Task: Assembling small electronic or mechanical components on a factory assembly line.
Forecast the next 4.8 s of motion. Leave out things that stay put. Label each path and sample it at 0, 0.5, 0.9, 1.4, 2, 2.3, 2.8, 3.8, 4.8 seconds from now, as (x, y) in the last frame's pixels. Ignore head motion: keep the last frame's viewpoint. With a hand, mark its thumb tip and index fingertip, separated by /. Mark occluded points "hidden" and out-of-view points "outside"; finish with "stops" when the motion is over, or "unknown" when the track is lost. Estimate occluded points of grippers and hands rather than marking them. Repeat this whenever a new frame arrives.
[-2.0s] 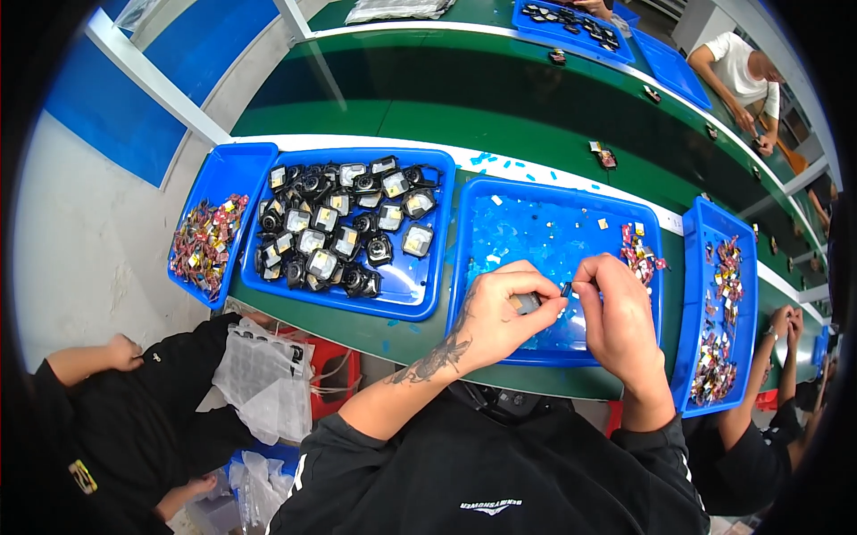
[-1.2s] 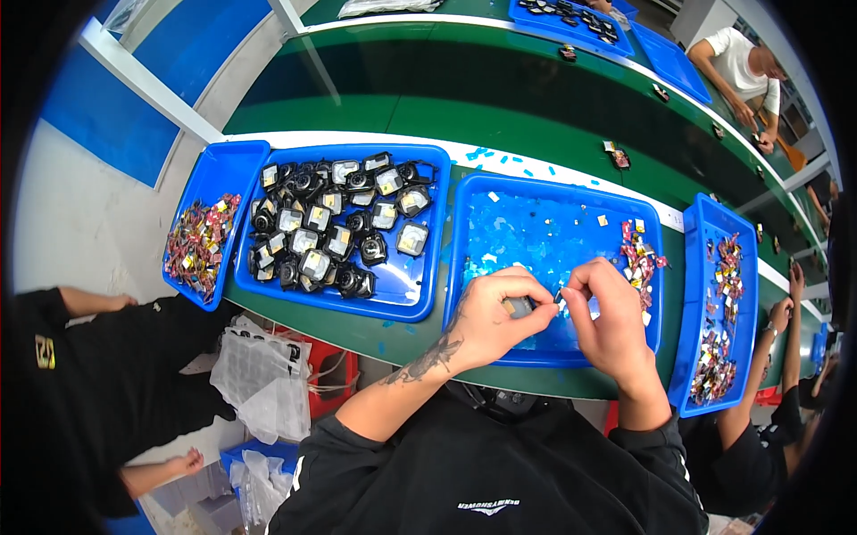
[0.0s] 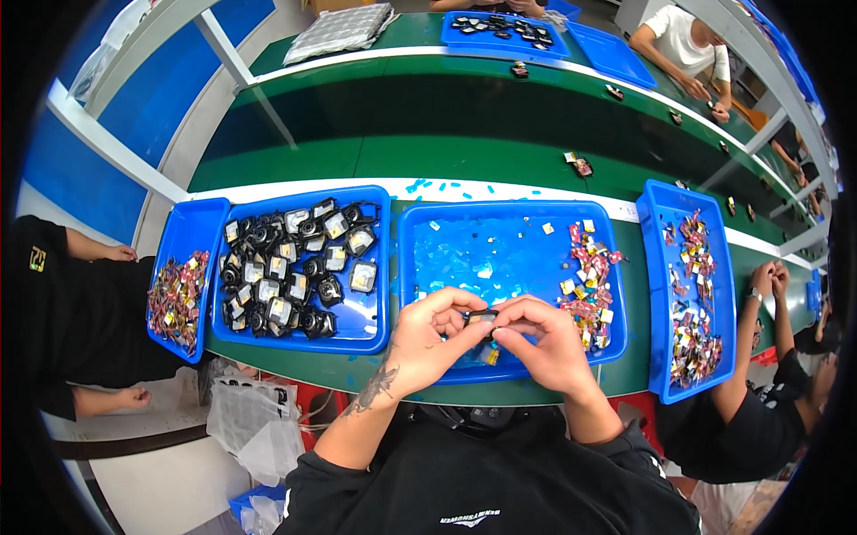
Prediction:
black watch case: (479, 317) (478, 306) (470, 309) (469, 313) (461, 303) (458, 311) (456, 325) (449, 327) (499, 157)
red circuit board with battery: (490, 348) (489, 326) (467, 338) (464, 342) (475, 328) (472, 336) (460, 348) (452, 345) (492, 156)
left hand: (481, 336)/(478, 290) (470, 314)/(479, 287) (476, 322)/(485, 288) (474, 329)/(484, 295) (466, 314)/(474, 281) (476, 331)/(492, 309) (480, 349)/(485, 331) (479, 339)/(469, 297) (367, 280)/(359, 266)
right hand: (496, 333)/(496, 324) (508, 320)/(505, 306) (494, 321)/(497, 314) (490, 323)/(497, 317) (512, 329)/(511, 318) (504, 333)/(505, 326) (507, 333)/(506, 328) (487, 332)/(497, 299) (501, 157)/(514, 140)

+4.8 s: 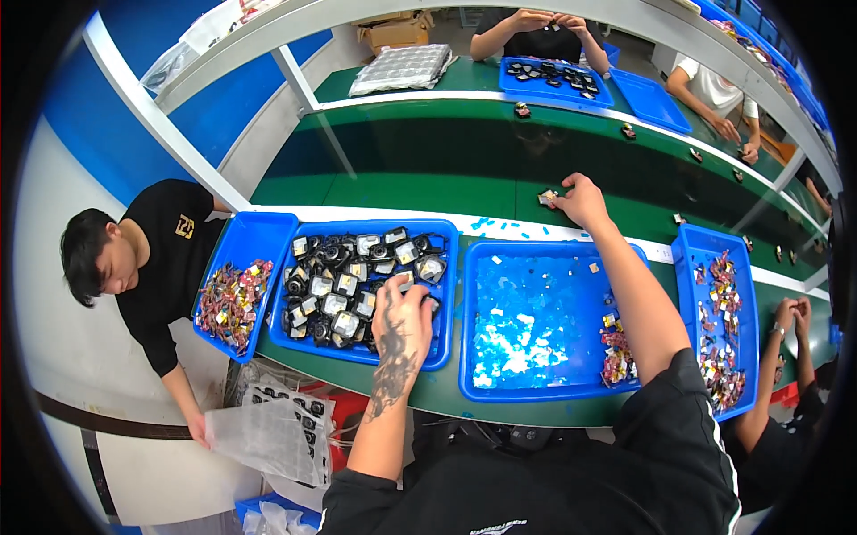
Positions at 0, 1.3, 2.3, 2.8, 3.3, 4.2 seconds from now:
black watch case: (552, 199) (622, 222) stops
red circuit board with battery: (546, 198) (564, 212) stops
black watch case: (419, 296) (527, 293) (507, 327) (517, 315) (521, 321) (531, 326)
red circuit board with battery: hidden (576, 340) (542, 351) (565, 321) (558, 346) (542, 346)
left hand: (429, 301)/(423, 289) (552, 337)/(560, 306) (531, 346)/(534, 335) (514, 321)/(511, 287) (541, 342)/(545, 333) (526, 340)/(529, 301)
right hand: (553, 199)/(564, 184) (602, 324)/(598, 315) (552, 314)/(551, 303) (567, 321)/(568, 311) (556, 335)/(552, 326) (542, 340)/(546, 331)

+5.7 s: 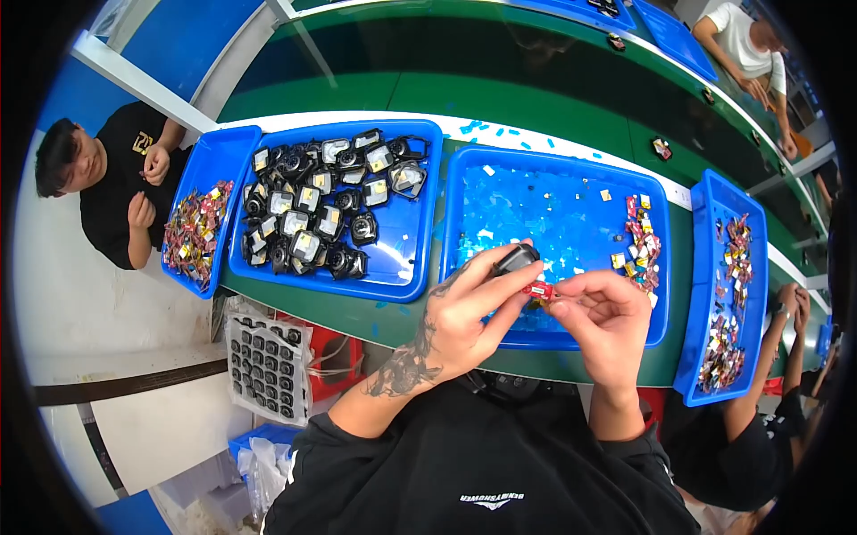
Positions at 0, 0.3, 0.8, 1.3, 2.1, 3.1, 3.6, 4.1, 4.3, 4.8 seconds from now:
black watch case: (516, 259) (516, 280) (513, 289) (492, 277) (637, 119) stops
red circuit board with battery: (540, 292) (530, 322) (534, 297) (512, 284) (639, 116) stops
black watch case: (364, 229) (364, 229) (364, 229) (364, 229) (366, 213) (496, 234) (520, 257) (520, 259) (520, 260) (504, 257)
red circuit board with battery: hidden hidden hidden hidden hidden (614, 238) (558, 288) (554, 288) (555, 286) (542, 280)
left hand: (519, 293)/(540, 263) (514, 315)/(534, 291) (521, 305)/(533, 259) (515, 294)/(511, 246) (364, 228)/(359, 216) (523, 268)/(544, 238) (550, 291)/(549, 274) (549, 289)/(552, 278) (548, 292)/(551, 279) (536, 280)/(539, 269)
right hand: (558, 303)/(569, 279) (555, 310)/(562, 297) (542, 298)/(562, 270) (527, 288)/(542, 250) (625, 123)/(633, 114) (621, 225)/(622, 207) (577, 273)/(580, 262) (568, 271)/(577, 262) (565, 268)/(573, 258) (574, 283)/(579, 273)

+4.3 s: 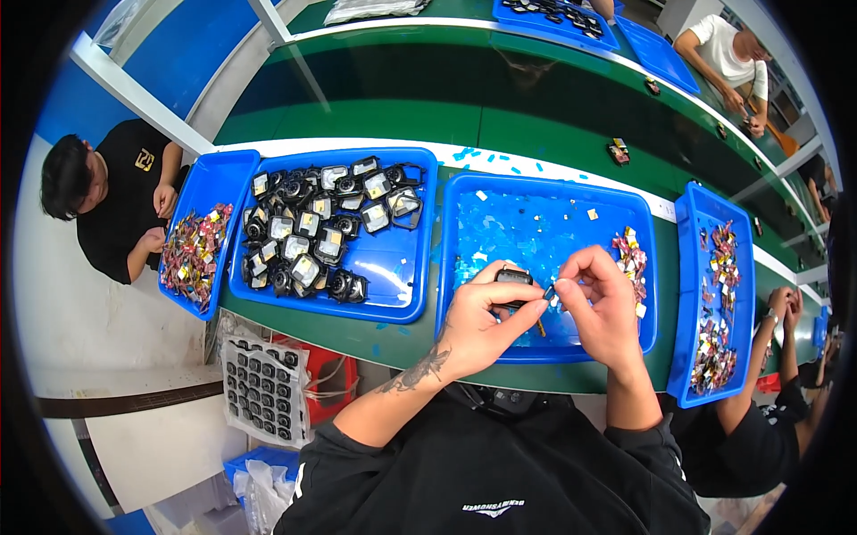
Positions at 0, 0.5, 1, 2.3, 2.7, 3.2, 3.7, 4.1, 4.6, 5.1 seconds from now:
black watch case: (513, 280) (498, 278) (486, 285) (513, 268) (510, 277) (545, 275) (549, 273) (554, 273) (557, 276) (562, 301)
red circuit board with battery: (546, 302) (534, 298) (543, 296) (533, 322) (561, 321) (549, 302) (567, 306) (626, 320) (577, 353) (561, 325)
left hand: (540, 308)/(543, 296) (528, 297)/(531, 287) (524, 285)/(532, 276) (499, 269)/(507, 235) (502, 267)/(519, 250) (528, 264)/(548, 253) (529, 265)/(550, 256) (540, 286)/(552, 245) (548, 297)/(544, 231) (552, 317)/(561, 285)
right hand: (556, 285)/(563, 276) (565, 298)/(569, 289) (567, 283)/(562, 279) (541, 306)/(541, 288) (564, 292)/(565, 277) (558, 294)/(560, 284) (572, 296)/(576, 285) (629, 305)/(633, 295) (593, 329)/(591, 317) (567, 318)/(570, 309)

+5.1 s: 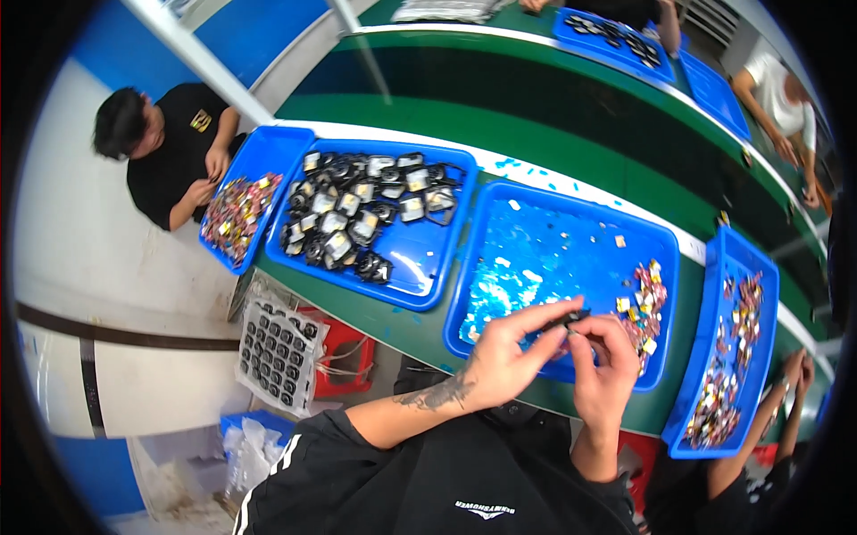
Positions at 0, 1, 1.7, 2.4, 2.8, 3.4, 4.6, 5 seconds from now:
black watch case: (569, 318) (558, 306) (555, 315) (541, 304) (524, 313) (529, 313) (495, 286) (557, 233)
red circuit board with battery: (565, 342) (549, 343) (544, 348) (552, 334) (544, 339) (550, 313) (507, 284) (560, 231)
left hand: (557, 332)/(572, 303) (544, 328)/(555, 295) (536, 334)/(549, 301) (531, 329)/(555, 314) (526, 334)/(538, 321) (533, 333)/(544, 309) (513, 306)/(503, 263) (485, 252)/(477, 220)
right hand: (572, 337)/(576, 328) (559, 323)/(565, 318) (553, 325)/(568, 333) (560, 344)/(577, 322) (562, 337)/(564, 328) (548, 333)/(574, 301) (521, 307)/(538, 263) (571, 239)/(588, 200)

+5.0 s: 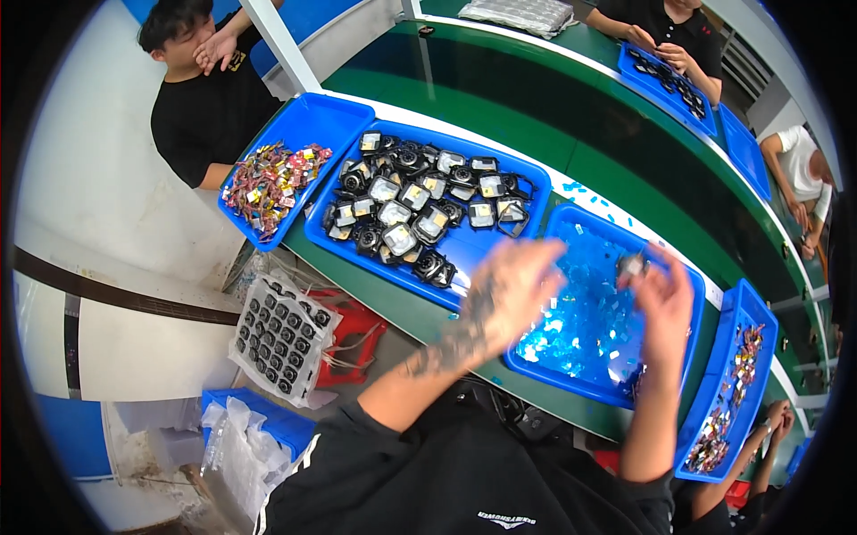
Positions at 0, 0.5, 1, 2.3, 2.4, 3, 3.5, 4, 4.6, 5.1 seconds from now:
black watch case: (631, 267) (658, 208) (721, 248) stops
red circuit board with battery: (633, 266) (658, 204) (722, 246) stops
black watch frame with clear window: (512, 214) (473, 263) (478, 277) stops
black watch case: hidden hidden hidden (580, 302) (605, 292) (597, 313) (589, 301) (601, 314) (601, 311) (598, 321)
red circuit board with battery: hidden hidden hidden (660, 317) (635, 323) (616, 350) (611, 333) (599, 331) (595, 339) (588, 342)
left hand: (550, 272)/(547, 239) (480, 262)/(473, 253) (447, 236)/(448, 211) (596, 324)/(604, 287) (622, 338)/(633, 315) (606, 353)/(609, 341) (594, 329)/(607, 309) (587, 332)/(601, 299) (586, 335)/(600, 300) (582, 337)/(597, 306)
right hand: (630, 272)/(647, 239) (655, 205)/(660, 192) (498, 236)/(500, 230) (663, 321)/(670, 310) (646, 331)/(655, 321) (624, 335)/(617, 337) (621, 331)/(625, 319) (609, 335)/(615, 327) (602, 329)/(606, 321) (600, 330)/(623, 331)

